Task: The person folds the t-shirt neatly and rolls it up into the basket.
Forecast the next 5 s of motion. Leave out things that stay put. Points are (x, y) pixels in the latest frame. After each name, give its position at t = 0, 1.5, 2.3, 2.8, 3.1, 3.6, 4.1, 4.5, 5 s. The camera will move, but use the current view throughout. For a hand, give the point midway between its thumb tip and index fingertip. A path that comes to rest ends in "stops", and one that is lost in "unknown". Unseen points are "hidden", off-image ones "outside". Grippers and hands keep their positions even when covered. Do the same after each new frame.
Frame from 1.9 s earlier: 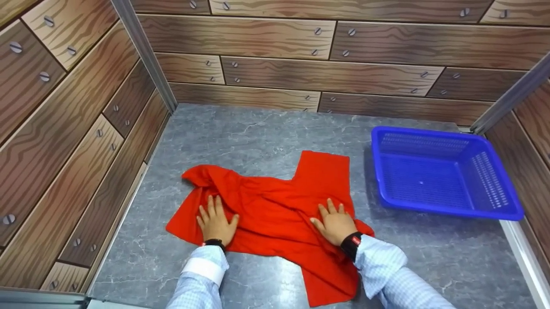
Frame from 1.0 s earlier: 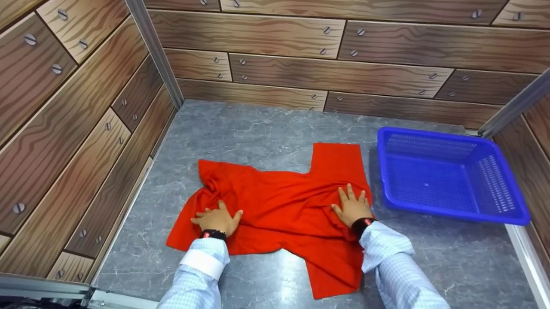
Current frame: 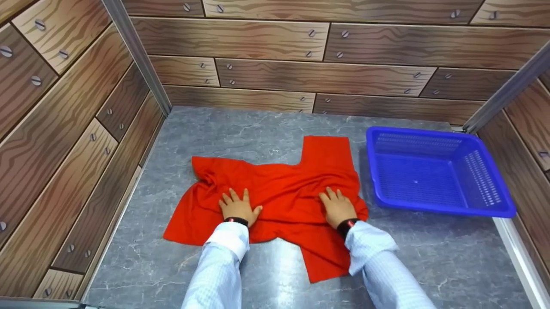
red t-shirt: (275, 202) (278, 180) (279, 175) (280, 176) (280, 177) (278, 187) (277, 204) stops
left hand: (263, 201) (267, 198) (254, 191) (207, 203) (204, 199) (174, 208) (176, 221) (254, 202) (262, 206)
right hand: (330, 205) (328, 202) (330, 203) (349, 223) (351, 212) (372, 227) (351, 261) (343, 204) (342, 199)

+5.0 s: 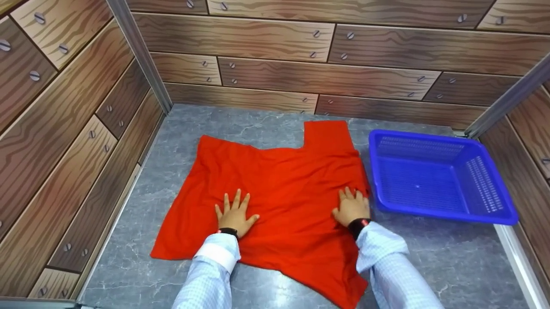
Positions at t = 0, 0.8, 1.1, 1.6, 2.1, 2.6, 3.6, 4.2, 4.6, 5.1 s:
red t-shirt: (276, 206) (277, 202) (275, 195) (276, 195) (277, 187) (276, 189) (276, 192) stops
left hand: (263, 207) (264, 208) (262, 201) (262, 220) unknown
right hand: (343, 202) (327, 212) (323, 206) (327, 226) (328, 212) (337, 240) (346, 271) (343, 258) (343, 263) (347, 274)

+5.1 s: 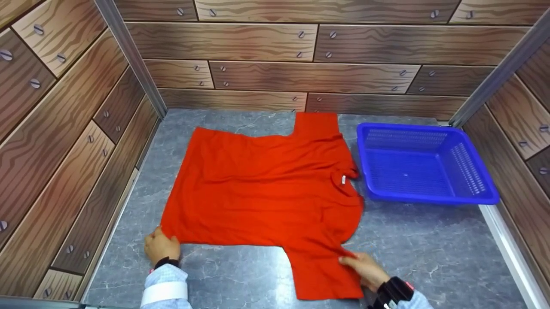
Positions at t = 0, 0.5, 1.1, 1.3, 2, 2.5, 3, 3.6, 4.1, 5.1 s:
red t-shirt: (271, 190) (270, 191) (269, 179) (270, 175) (271, 174) (270, 178) (269, 190) (270, 190) (270, 201) (269, 205)
left hand: (179, 234) (177, 230) (179, 199) (185, 189) (213, 198) (213, 210) (211, 224) (240, 209) (238, 219) (297, 220)
right hand: (342, 261) (353, 262) (363, 198) (357, 181) (337, 196) (331, 220) (330, 232) (325, 216) (326, 229) (350, 197)

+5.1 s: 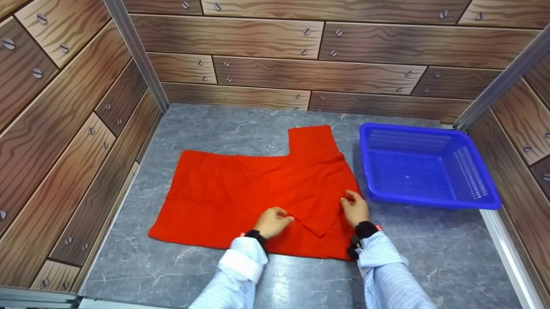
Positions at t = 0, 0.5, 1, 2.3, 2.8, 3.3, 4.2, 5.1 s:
left hand: (297, 218) (316, 218) (306, 202) (298, 202) (298, 207) (309, 215) (226, 210) (194, 190)
right hand: (351, 198) (346, 197) (333, 213) (344, 206) (348, 206) (325, 212) (337, 218) (359, 185)

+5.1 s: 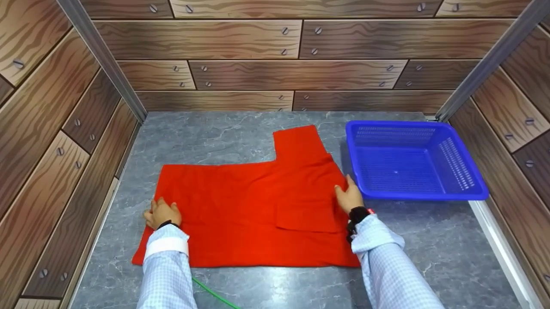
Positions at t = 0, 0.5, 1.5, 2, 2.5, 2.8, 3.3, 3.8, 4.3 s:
red t-shirt: (257, 212) (256, 212) (255, 213) (254, 214) (255, 216) (253, 225) (254, 230) stops
left hand: (179, 204) (177, 203) (185, 198) (181, 198) (177, 190) (163, 195) (157, 212) (160, 215) (162, 223)
right hand: (349, 184) (348, 183) (337, 185) (339, 185) (337, 183) (348, 189) (355, 213) (345, 219) (350, 224)

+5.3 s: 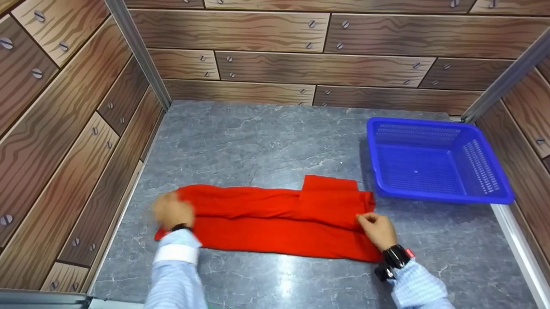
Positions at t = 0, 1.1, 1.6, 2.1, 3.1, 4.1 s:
left hand: (201, 199) (299, 220) (313, 203) (312, 224) (251, 224) (223, 225)
right hand: (364, 219) (359, 218) (362, 204) (359, 226) (349, 214) (333, 222)

